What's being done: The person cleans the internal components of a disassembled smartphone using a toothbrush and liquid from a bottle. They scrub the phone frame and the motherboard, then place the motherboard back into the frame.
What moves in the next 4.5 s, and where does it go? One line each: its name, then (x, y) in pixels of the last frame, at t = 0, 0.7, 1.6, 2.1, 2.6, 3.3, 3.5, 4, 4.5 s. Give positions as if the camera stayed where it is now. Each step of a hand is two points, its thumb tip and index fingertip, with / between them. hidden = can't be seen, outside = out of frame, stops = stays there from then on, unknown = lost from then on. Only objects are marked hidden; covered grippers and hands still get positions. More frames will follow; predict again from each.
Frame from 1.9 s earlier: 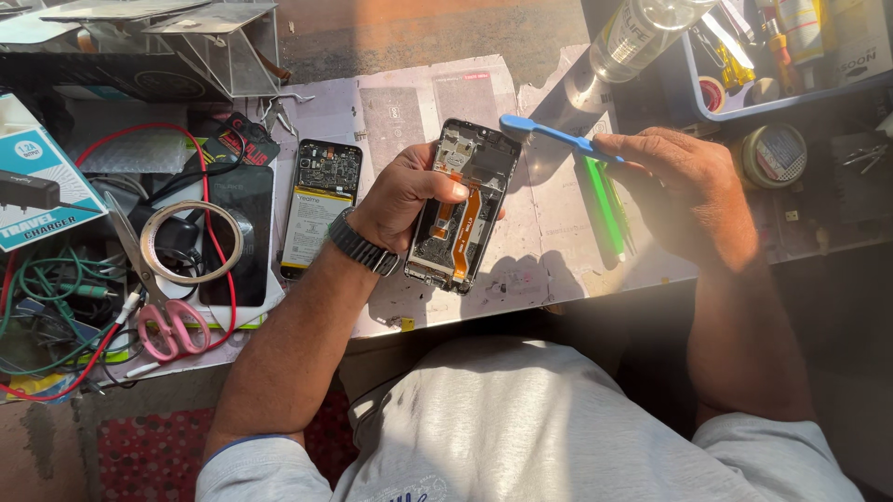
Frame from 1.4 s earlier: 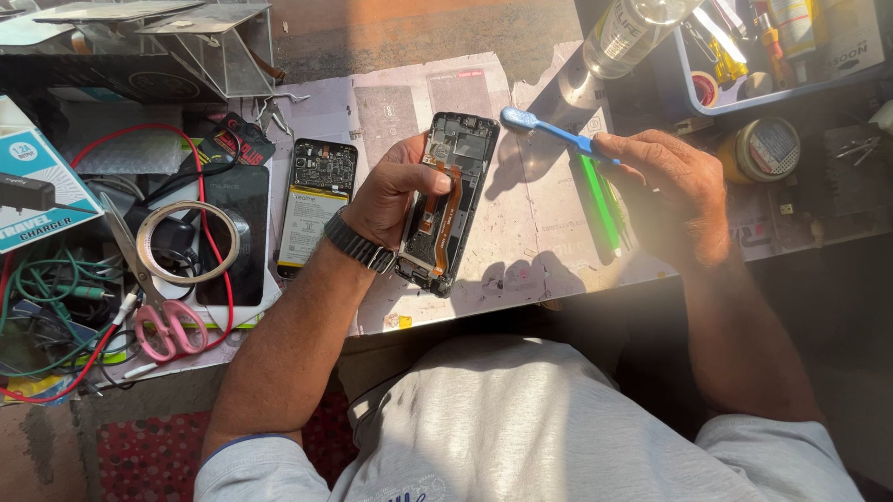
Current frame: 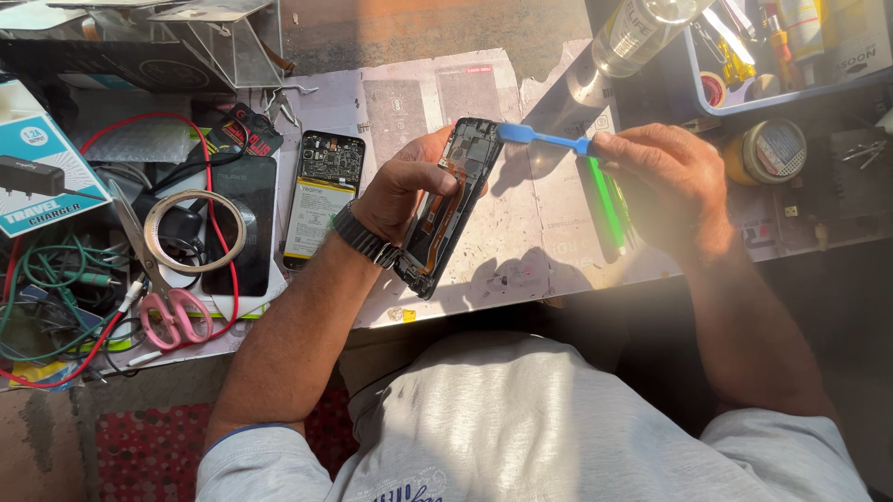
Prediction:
phone frame with orange flex cables: (449, 206) (449, 190) (448, 172) (446, 169) (455, 176) (474, 210) (474, 218) (478, 226) (468, 217)
blue toothbrush: (575, 144) (509, 241) (524, 260) (530, 255) (658, 181) (633, 197) stops
left hand: (456, 182)/(493, 140) (447, 164)/(484, 131) (439, 154)/(449, 123) (431, 147)/(429, 130) (451, 160)/(442, 121) (459, 172)/(454, 154) (451, 172)/(456, 156) (442, 185)/(445, 160) (456, 299)/(445, 270)
right hand: (595, 164)/(592, 136) (542, 241)/(526, 228) (556, 259)/(536, 253) (550, 256)/(532, 243) (671, 216)/(681, 198) (533, 229)/(538, 219) (535, 228)/(538, 217) (528, 239)/(533, 221) (483, 207)/(483, 172)

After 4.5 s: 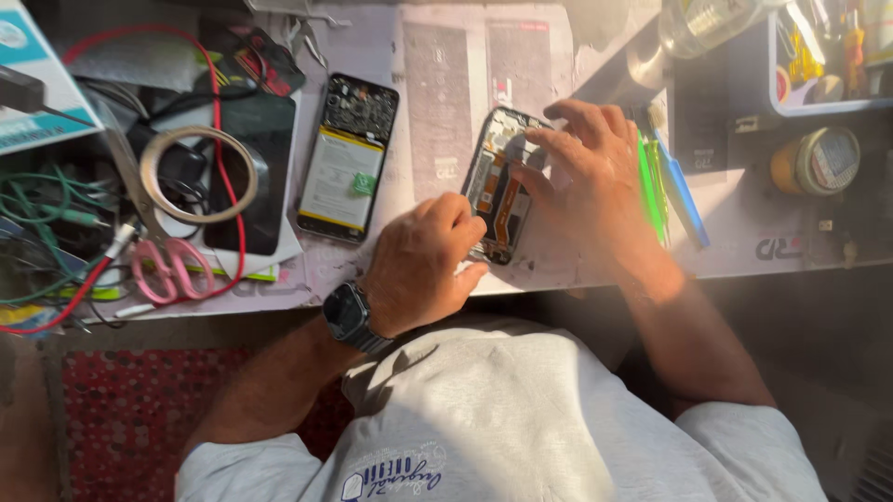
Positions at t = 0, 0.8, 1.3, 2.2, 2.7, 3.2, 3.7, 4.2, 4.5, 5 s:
phone frame with orange flex cables: (504, 185) (495, 186) (499, 175) (524, 199) stops
blue toothbrush: (674, 176) (674, 176) (643, 138) (631, 150) (628, 136) (622, 140) (637, 130) (735, 43) (737, 25) (742, 30)
clear spray bottle: (709, 21) (709, 21) (709, 21) (709, 21) (709, 21) (709, 21) (709, 21) outside outside outside
left hand: (483, 271)/(476, 240) (482, 268)/(469, 237) (502, 236)/(491, 195) outside (701, 53)/(704, 38) (703, 30)/(693, 53) outside/(679, 29) outside outside outside
right hand: (522, 176)/(530, 138) (519, 158)/(523, 123) (661, 151)/(667, 142) (678, 172)/(674, 138) (670, 164)/(680, 128) (675, 161)/(670, 134) (697, 152)/(690, 123) (791, 71)/(810, 24) (798, 48)/outside (796, 57)/(826, 5)

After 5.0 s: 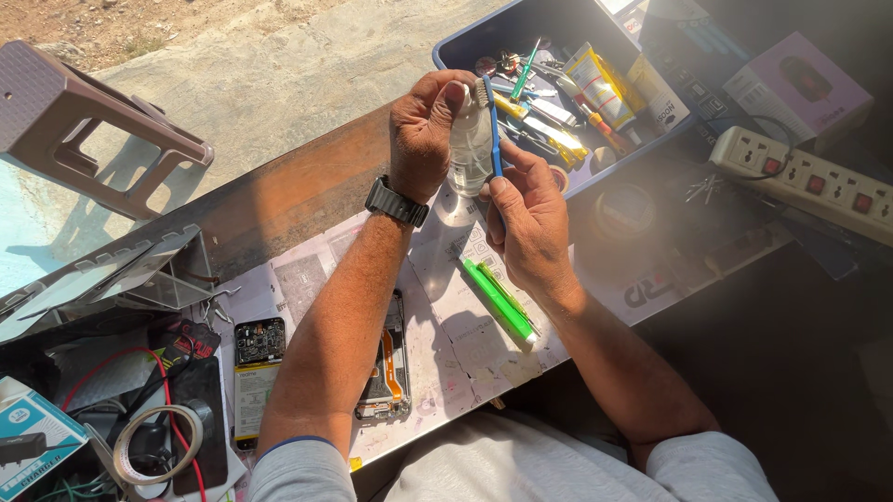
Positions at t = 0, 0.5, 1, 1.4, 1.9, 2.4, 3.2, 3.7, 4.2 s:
phone frame with orange flex cables: (388, 357) (388, 357) (388, 357) (388, 357) (388, 357) (357, 350) (371, 333) (375, 348) (368, 340)
blue toothbrush: (495, 158) (493, 169) (492, 174) (501, 182) (442, 299) (374, 290) (391, 270) hidden hidden
left hand: (457, 87)/(474, 86) (455, 90)/(468, 91) (455, 91)/(464, 95) (422, 96)/(431, 80) (344, 335)/(307, 307) (373, 352)/(328, 329) (392, 363)/(336, 322) (379, 341)/(359, 330) (358, 333)/(363, 305)
right hand: (497, 183)/(497, 145) (494, 196)/(496, 158) (495, 197)/(495, 157) (501, 199)/(495, 160) (451, 317)/(442, 282) (382, 315)/(363, 269) (399, 304)/(378, 251) (431, 243)/(434, 200) unknown

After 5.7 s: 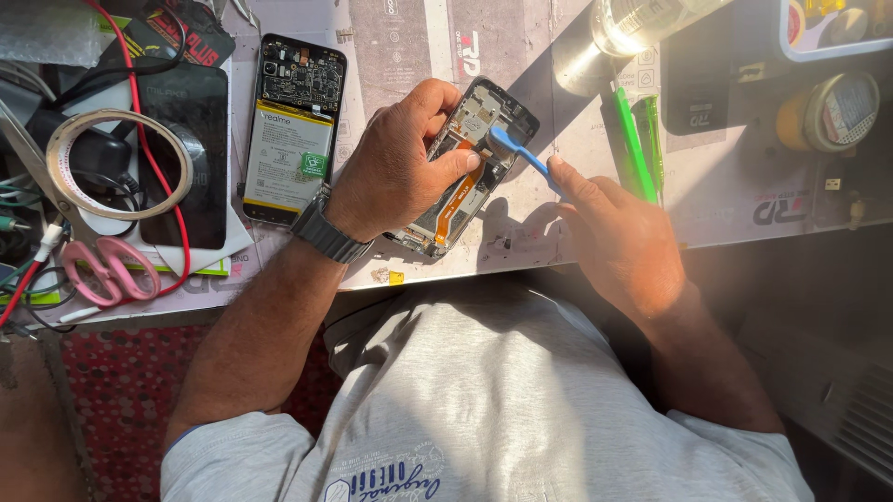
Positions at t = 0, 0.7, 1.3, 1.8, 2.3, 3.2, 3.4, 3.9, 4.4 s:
phone frame with orange flex cables: (462, 169) (474, 174) (469, 172) (472, 171) (482, 164) stops
blue toothbrush: (547, 172) (535, 174) (562, 167) (569, 173) (550, 180) (551, 187) (543, 180) (549, 185) (557, 186)
left hand: (475, 156)/(464, 114) (464, 151)/(472, 114) (469, 149)/(482, 118) (470, 147)/(477, 148) (477, 148)/(481, 140) (477, 139)/(477, 134) stops
right hand: (566, 215)/(555, 163) (560, 208)/(544, 159) (576, 207)/(568, 160) (584, 207)/(579, 165) (563, 217)/(557, 169) stops

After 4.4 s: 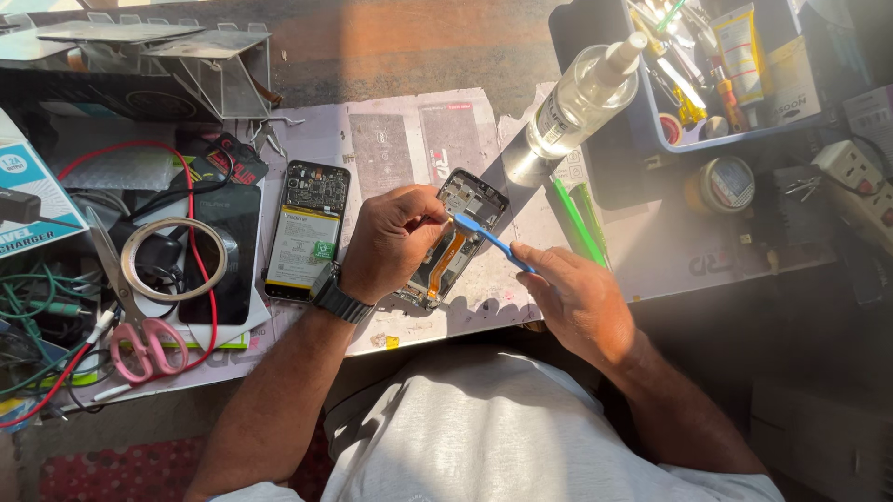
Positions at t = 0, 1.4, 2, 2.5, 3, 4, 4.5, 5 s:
blue toothbrush: (511, 254) (518, 249) (513, 249) (502, 261) (523, 256) (522, 258) (518, 258) (546, 200)
left hand: (447, 222)/(445, 218) (448, 226)/(447, 223) (446, 230)/(447, 224) (445, 229)/(445, 225) (464, 239)/(437, 229) (461, 235)/(434, 213) (459, 231)/(432, 214) (450, 232)/(433, 206)
right hand: (517, 280)/(512, 244) (530, 279)/(522, 242) (532, 274)/(526, 243) (524, 282)/(518, 253) (538, 279)/(536, 252) (532, 288)/(530, 258) (534, 283)/(531, 256) (532, 245)/(546, 202)

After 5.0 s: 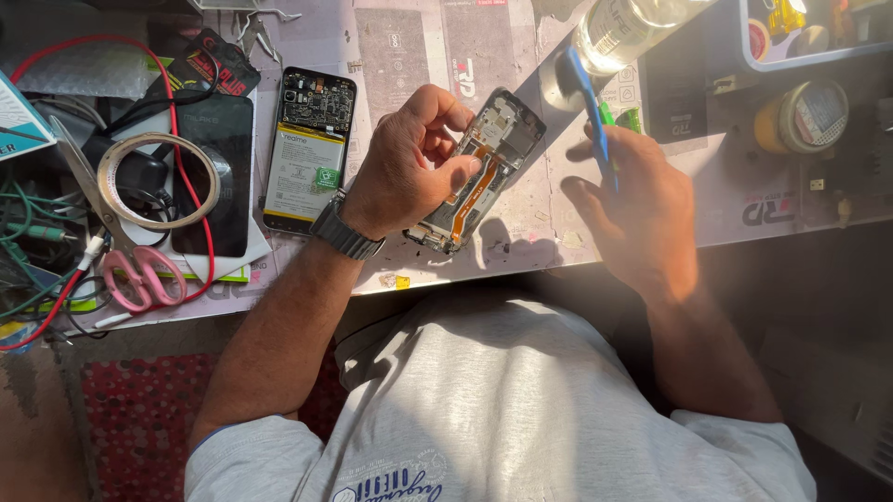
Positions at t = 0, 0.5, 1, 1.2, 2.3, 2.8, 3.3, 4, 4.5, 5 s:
phone frame with orange flex cables: (474, 172) (473, 178) (472, 194) (469, 193) (487, 180) (482, 179) (482, 188) stops
blue toothbrush: (597, 128) (541, 108) (496, 120) (487, 118) (494, 108) (504, 111) (536, 157) (538, 142) (542, 146) (533, 152)
left hand: (476, 163)/(458, 131) (468, 161)/(468, 138) (460, 160)/(467, 147) (444, 150)/(456, 135) (479, 175)/(467, 167) (474, 171)/(465, 167) stops
right hand: (572, 183)/(597, 131) (530, 155)/(542, 121) (496, 161)/(499, 129) (491, 162)/(496, 127) (496, 152)/(491, 118) (509, 153)/(507, 123) (561, 154)/(548, 141) (561, 143)/(547, 135) (558, 142)/(550, 133) (551, 148)/(541, 132)

